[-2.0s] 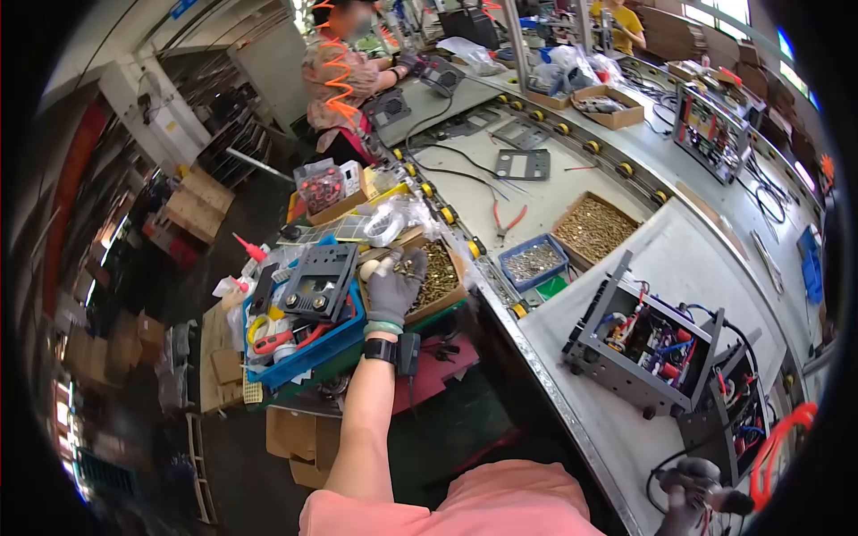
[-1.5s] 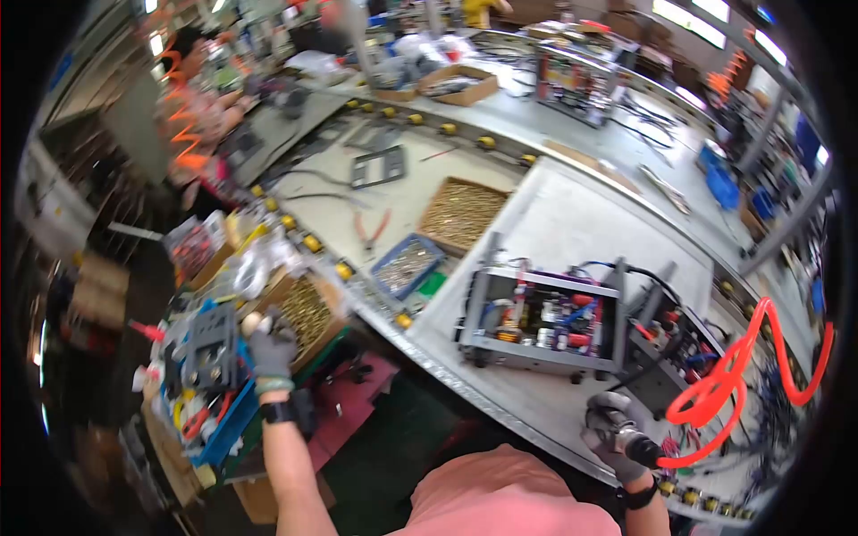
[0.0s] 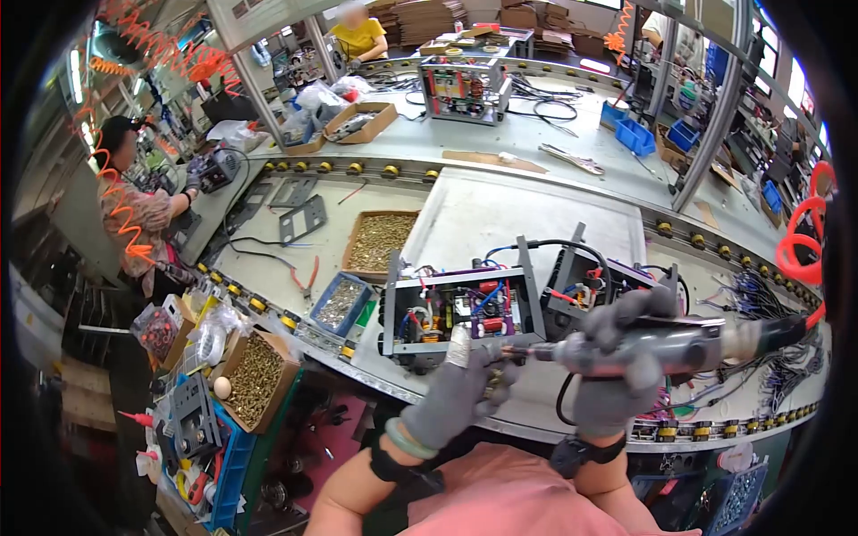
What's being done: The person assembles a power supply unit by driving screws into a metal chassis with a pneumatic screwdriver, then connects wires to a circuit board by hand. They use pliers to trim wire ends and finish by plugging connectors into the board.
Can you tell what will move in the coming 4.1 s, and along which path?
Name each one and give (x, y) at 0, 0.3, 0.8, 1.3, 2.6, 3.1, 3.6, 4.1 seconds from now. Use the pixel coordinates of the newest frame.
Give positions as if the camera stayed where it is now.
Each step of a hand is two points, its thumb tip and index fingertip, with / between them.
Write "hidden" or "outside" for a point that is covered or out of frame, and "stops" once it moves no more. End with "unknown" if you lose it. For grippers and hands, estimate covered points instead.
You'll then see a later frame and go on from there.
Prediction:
pneumatic screwdriver: (664, 347) (671, 347) (647, 341) (627, 274) (457, 218) (604, 346) (627, 346) (613, 348)
left hand: (467, 328)/(517, 347) (409, 263)/(406, 264) (451, 306)/(441, 310) (437, 318)/(436, 306) (338, 347)/(353, 332) (469, 357)/(495, 364) (472, 345)/(502, 356) (450, 356)/(486, 365)
right hand: (636, 356)/(664, 289) (675, 350)/(684, 281) (628, 351)/(639, 276) (576, 281)/(593, 219) (426, 255)/(427, 229) (556, 363)/(580, 295) (604, 365)/(619, 298) (576, 370)/(586, 306)

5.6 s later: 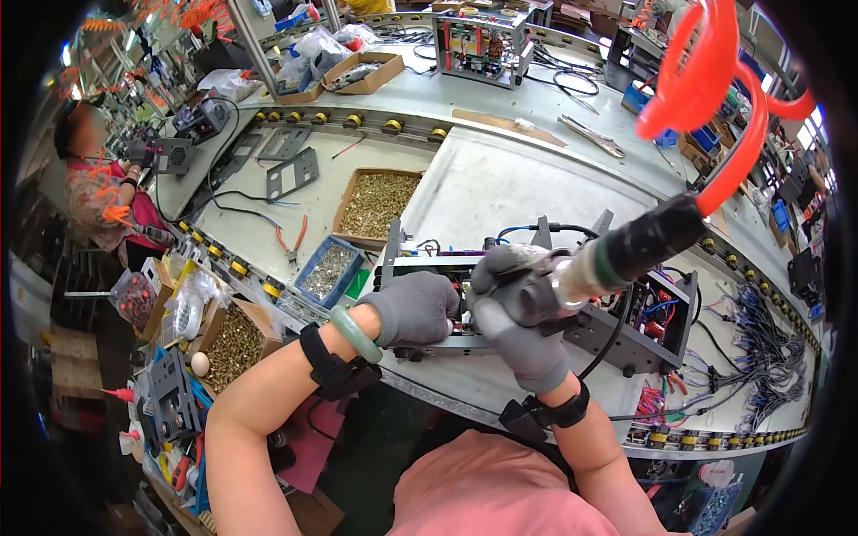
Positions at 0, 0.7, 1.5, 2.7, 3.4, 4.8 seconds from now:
pneumatic screwdriver: (563, 285) (497, 284) (483, 271) (776, 393) (761, 409) (738, 289)
left hand: (441, 322)/(444, 320) (449, 324)/(453, 313) (456, 338)/(470, 308) (624, 371)/(630, 366) (626, 345)/(633, 377) (625, 296)/(624, 288)
right hand: (475, 303)/(483, 264) (434, 321)/(443, 278) (428, 318)/(424, 283) (762, 400)/(775, 346) (739, 414)/(757, 371) (705, 270)/(724, 254)

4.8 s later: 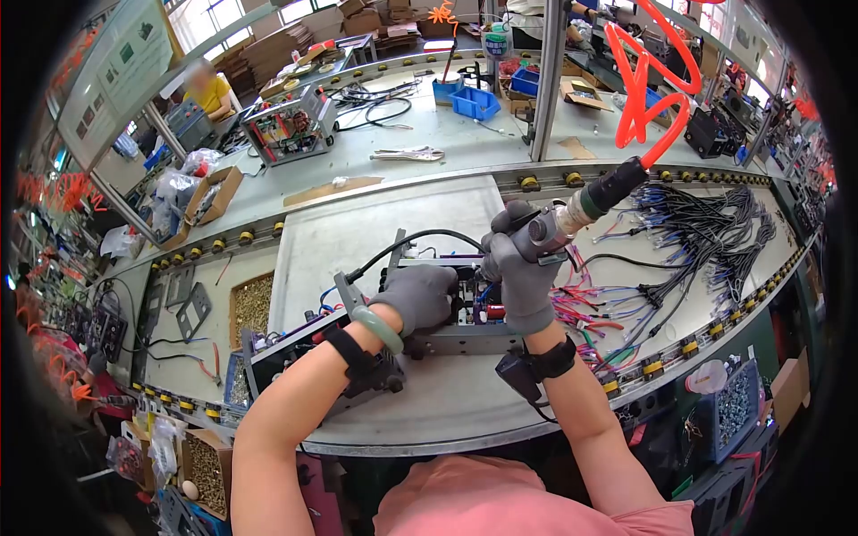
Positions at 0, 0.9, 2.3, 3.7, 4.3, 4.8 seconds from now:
pneumatic screwdriver: (552, 228) (471, 193) (624, 363) (637, 320) (613, 299) (566, 272)
left hand: (443, 300)/(448, 290) (441, 298)/(449, 290) (465, 357)/(470, 390) (460, 311)/(451, 313) (432, 320)/(427, 319) (435, 322)/(435, 321)
right hand: (493, 236)/(510, 206) (440, 224)/(445, 201) (562, 383)/(578, 357) (613, 321)/(620, 266) (577, 305)/(589, 252) (495, 286)/(506, 254)

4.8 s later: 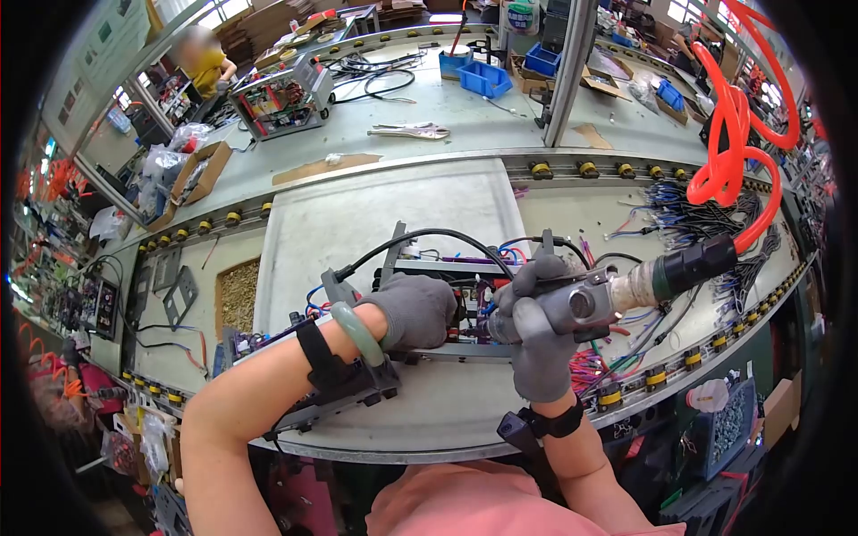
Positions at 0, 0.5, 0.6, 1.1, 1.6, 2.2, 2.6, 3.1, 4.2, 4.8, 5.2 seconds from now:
pneumatic screwdriver: (597, 299) (579, 317) (535, 292) (504, 288) (625, 283) (653, 334) (474, 385) (426, 417) (424, 403) (122, 386) (114, 384)
open metal power supply chassis: (292, 359) (292, 359) (292, 359) (292, 359) (292, 359) (292, 359) (292, 359) (297, 373) (253, 399) stops
open metal power supply chassis: (463, 308) (463, 308) (463, 308) (463, 308) (471, 313) (469, 320) (438, 333) stops
left hand: (436, 333)/(436, 330) (434, 333)/(432, 331) (436, 332)/(439, 327) (440, 336)/(437, 322) (517, 292)/(484, 270) (485, 282)/(482, 259) (192, 355)/(204, 330) (303, 361)/(279, 338) (196, 422)/(190, 410) (220, 373)/(220, 368) (188, 389)/(192, 388)
right hand: (512, 307)/(529, 270) (489, 319)/(499, 286) (460, 307)/(469, 275) (453, 316)/(464, 279) (575, 289)/(597, 255) (570, 344)/(598, 274) (429, 399)/(431, 379) (406, 423)/(398, 405) (381, 431)/(379, 381) (129, 418)/(127, 350) (119, 411)/(113, 349)

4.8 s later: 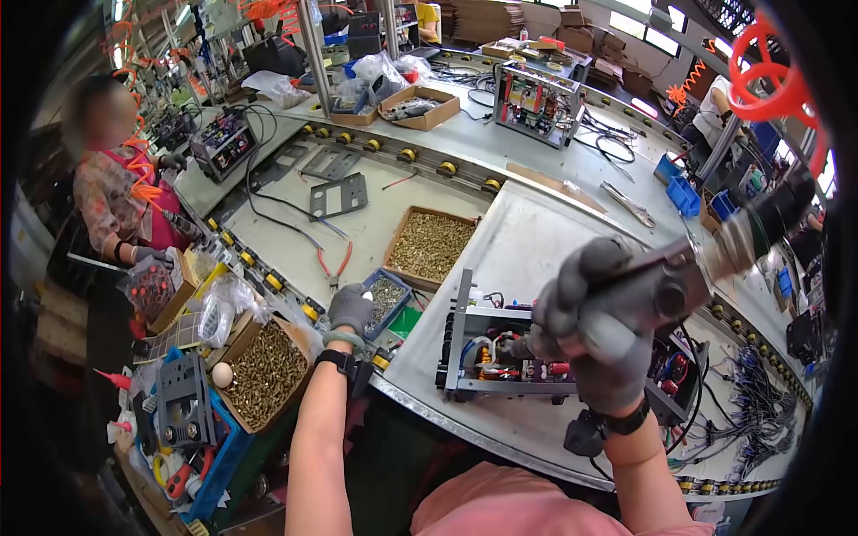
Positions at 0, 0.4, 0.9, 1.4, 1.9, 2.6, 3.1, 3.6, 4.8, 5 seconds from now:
pneumatic screwdriver: (650, 292) (617, 280) (636, 291) (644, 313) (646, 341) (577, 199) (515, 204) (501, 203) (501, 208) (463, 218)
left hand: (367, 296)/(365, 291) (371, 297)/(381, 301) (444, 336)/(463, 332) (440, 338)/(460, 331) (447, 335)/(471, 348) (412, 315)/(431, 309) (476, 321)/(454, 320) stops
right hand: (590, 327)/(584, 248) (572, 311)/(549, 228) (582, 315)/(591, 230) (586, 327)/(590, 250) (584, 370)/(584, 286) (511, 240)/(513, 190) (467, 238)/(467, 210) (454, 244)/(458, 218) (454, 245)/(458, 224) (433, 259)/(436, 236)

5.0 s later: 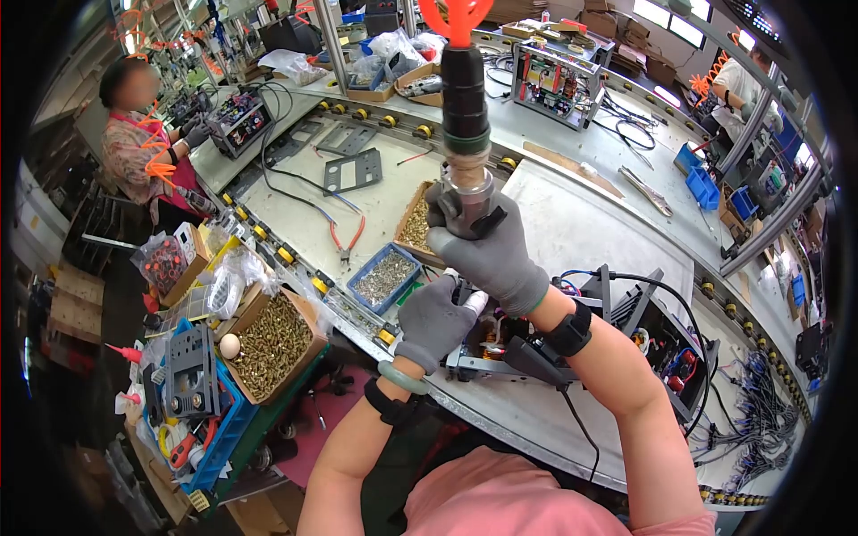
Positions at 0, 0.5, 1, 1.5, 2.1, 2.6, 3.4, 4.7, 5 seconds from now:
pneumatic screwdriver: (466, 190) (470, 190) (520, 179) (758, 378) (750, 444) (751, 459) (770, 433) (764, 438) (763, 446)
left hand: (481, 294)/(462, 297) (484, 295)/(464, 291) (465, 301)/(460, 292) (471, 370)/(490, 345) (628, 396)/(634, 395) (649, 387)/(650, 413) (665, 370)/(655, 402) (668, 359)/(664, 388) (669, 364)/(665, 391)
right hand: (434, 231)/(439, 208) (438, 230)/(444, 207) (471, 215)/(470, 189) (681, 393)/(698, 272) (740, 445)/(765, 397) (734, 464)/(747, 422) (746, 444)/(773, 395) (745, 442)/(774, 405) (744, 444)/(772, 413)

